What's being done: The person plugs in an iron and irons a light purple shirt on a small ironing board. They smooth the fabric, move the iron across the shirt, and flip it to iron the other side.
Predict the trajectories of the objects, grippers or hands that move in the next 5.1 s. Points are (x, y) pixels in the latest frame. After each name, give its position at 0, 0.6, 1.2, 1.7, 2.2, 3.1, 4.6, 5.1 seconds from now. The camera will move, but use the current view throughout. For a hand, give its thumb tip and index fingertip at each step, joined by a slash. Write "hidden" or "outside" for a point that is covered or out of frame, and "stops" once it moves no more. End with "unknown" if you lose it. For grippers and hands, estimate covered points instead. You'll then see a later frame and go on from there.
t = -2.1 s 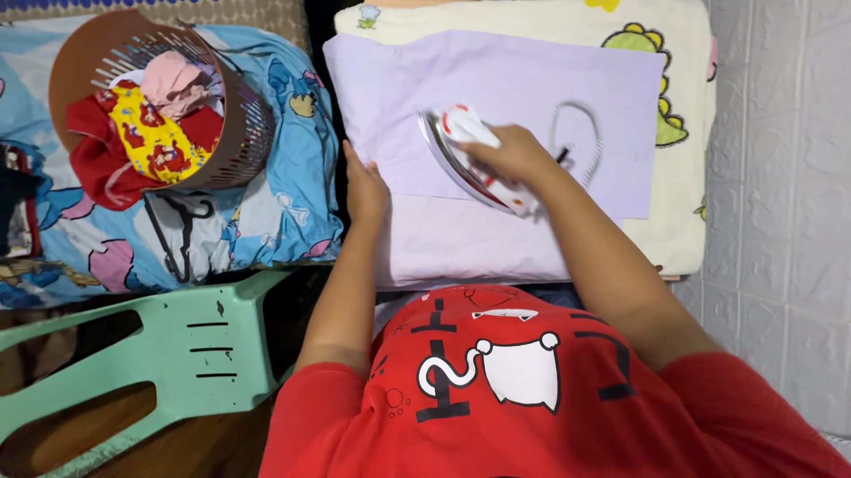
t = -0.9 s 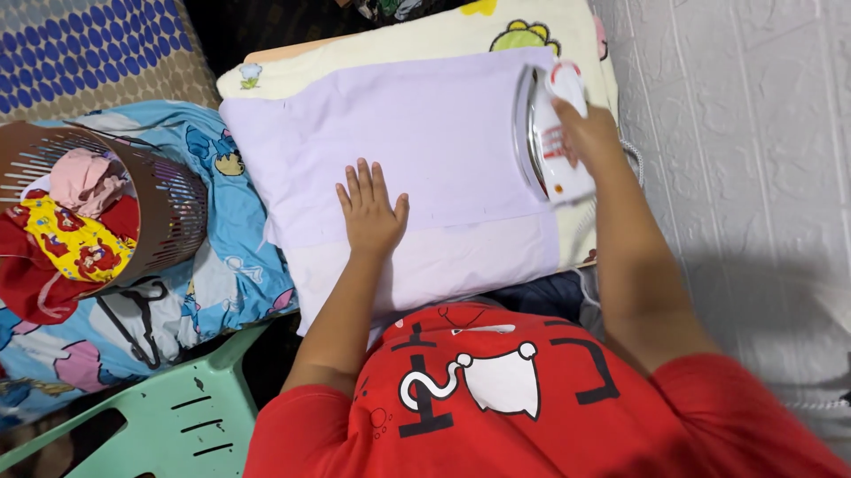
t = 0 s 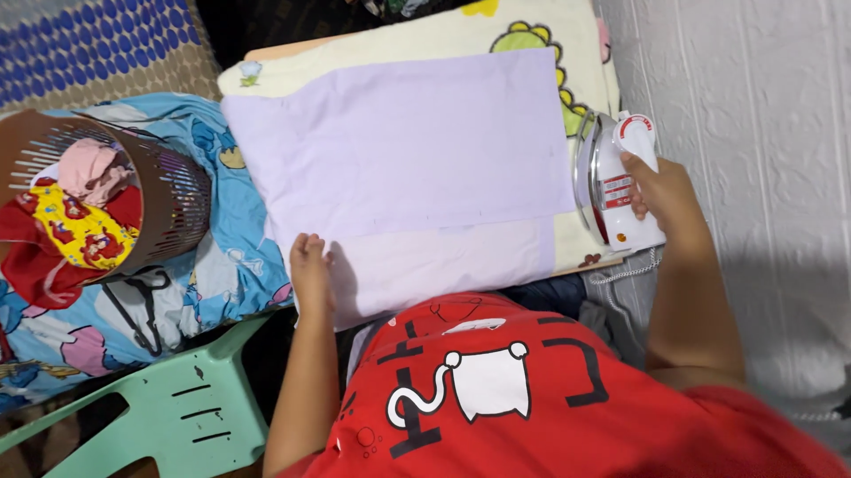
white and red clothes iron: (618, 182) (619, 207) (591, 193) (614, 202) (614, 202) (494, 222) (344, 171) (388, 179)
light purple fabric: (406, 179) (409, 173) (392, 172) (403, 180) (402, 173) (395, 149) stops
left hand: (318, 243)/(305, 234) (302, 215)/(297, 201) (261, 199)/(247, 180) (223, 181)/(214, 164) (214, 87)/(197, 78) (377, 232)/(346, 199) (366, 245)/(302, 201) (347, 222)/(303, 200)
right hand: (625, 155)/(633, 184) (632, 182)/(634, 207) (575, 176)/(596, 173) (548, 107)/(533, 95) outside (487, 199)/(515, 198) (330, 153)/(358, 152) (373, 163)/(400, 150)

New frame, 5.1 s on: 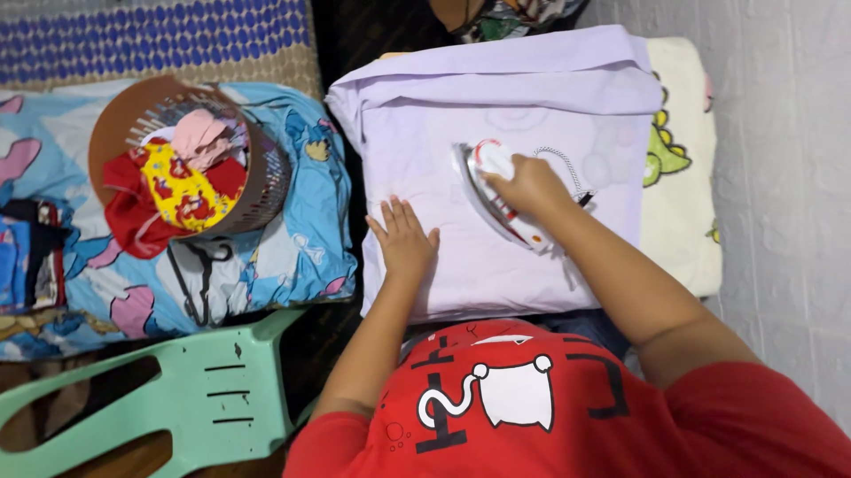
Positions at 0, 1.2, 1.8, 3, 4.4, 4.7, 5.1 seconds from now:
white and red clothes iron: (504, 197) (628, 225) (613, 213) (538, 143) (491, 199) (626, 218) (517, 235)
left hand: (437, 230)/(401, 200) (480, 201)/(463, 160) (487, 201)/(470, 161) (453, 172)/(428, 135) (399, 208)/(381, 194) (401, 212)/(383, 200) (402, 232)/(388, 231)
right hand: (486, 179)/(510, 173) (624, 199)/(640, 211) (602, 191)/(622, 184) (513, 127)/(531, 135) (471, 187)/(490, 184) (630, 192)/(649, 202) (503, 235)/(517, 222)

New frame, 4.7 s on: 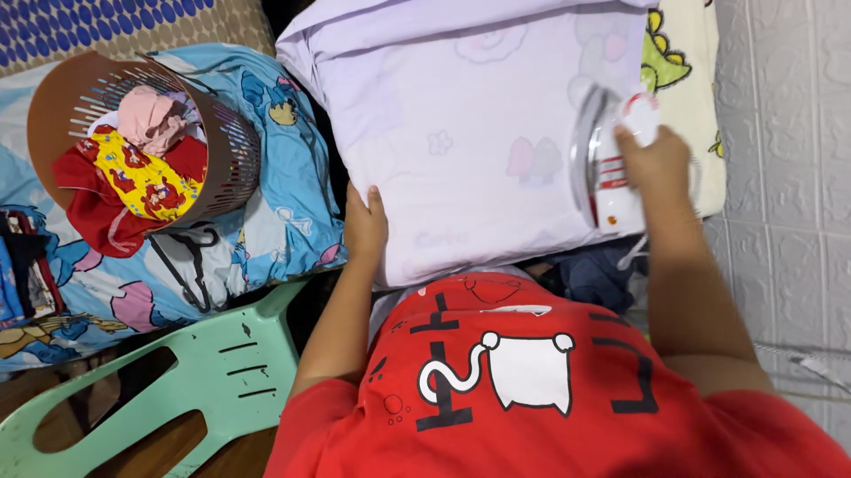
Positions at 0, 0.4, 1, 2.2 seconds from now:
white and red clothes iron: (614, 162) (497, 199) (429, 191) (615, 197)
left hand: (373, 188)/(354, 177) (379, 208)/(366, 207) (396, 217)/(373, 194) (471, 192)/(459, 156)
right hand: (617, 131)/(641, 139) (483, 199)/(497, 182) (412, 187)/(422, 168) (609, 172)/(628, 177)

